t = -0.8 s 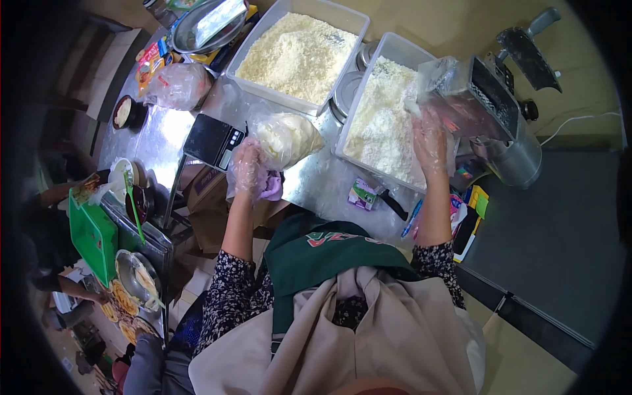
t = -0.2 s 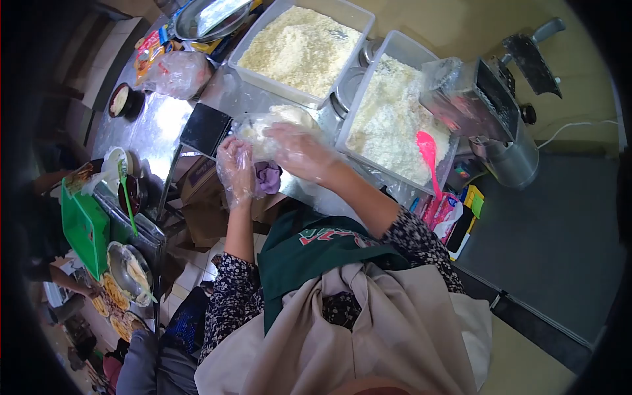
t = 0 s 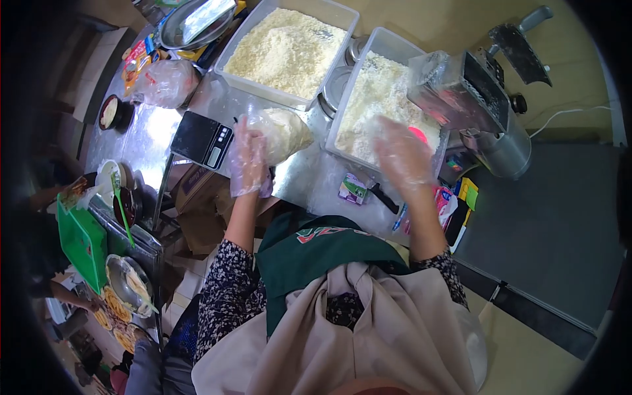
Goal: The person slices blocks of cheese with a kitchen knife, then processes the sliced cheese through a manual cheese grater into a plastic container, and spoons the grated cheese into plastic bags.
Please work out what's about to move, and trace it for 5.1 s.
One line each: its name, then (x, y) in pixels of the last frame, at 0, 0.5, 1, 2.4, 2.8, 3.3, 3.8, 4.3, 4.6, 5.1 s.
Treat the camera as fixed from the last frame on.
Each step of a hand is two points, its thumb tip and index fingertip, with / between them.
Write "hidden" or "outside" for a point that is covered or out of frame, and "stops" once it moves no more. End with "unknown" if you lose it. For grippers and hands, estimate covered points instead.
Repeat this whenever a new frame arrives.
pink plastic spoon: (419, 138) (430, 132) (435, 128) (410, 103) (399, 97) (417, 115) (409, 122) (441, 146) (409, 119) (378, 139)
left hand: (264, 140)/(260, 136) (264, 146)/(238, 126) (346, 123)/(340, 100) (347, 117)/(341, 94) (347, 114)/(341, 95) (346, 114)/(341, 92) (345, 114)/(341, 91) (346, 115)/(340, 92) (335, 114)/(332, 92) (342, 111)/(331, 88)
right hand: (375, 141)/(382, 121) (421, 142)/(428, 139) (422, 138)/(433, 130) (411, 118)/(411, 121) (400, 109)/(407, 107) (410, 125)/(412, 114) (399, 124)/(401, 116) (420, 142)/(420, 138) (389, 125)/(391, 126) (389, 131)/(391, 126)

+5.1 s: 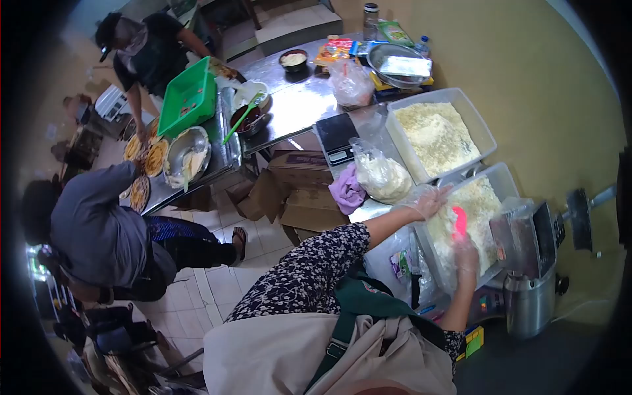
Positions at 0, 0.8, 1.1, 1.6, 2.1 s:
pink plastic spoon: (460, 227) (476, 241) (479, 255) (467, 239) (474, 236)
plastic tub of white grated cheese: (468, 227) (469, 227) (477, 234) (478, 222) (481, 223)
left hand: (446, 202)/(450, 183) (446, 209)/(451, 190) (449, 217)/(457, 201) (444, 206)/(453, 192) (444, 209)/(454, 194)
right hand: (462, 240)/(465, 239) (467, 260)/(466, 256) (478, 262)/(480, 267) (462, 248)/(459, 258) (469, 244)/(472, 250)

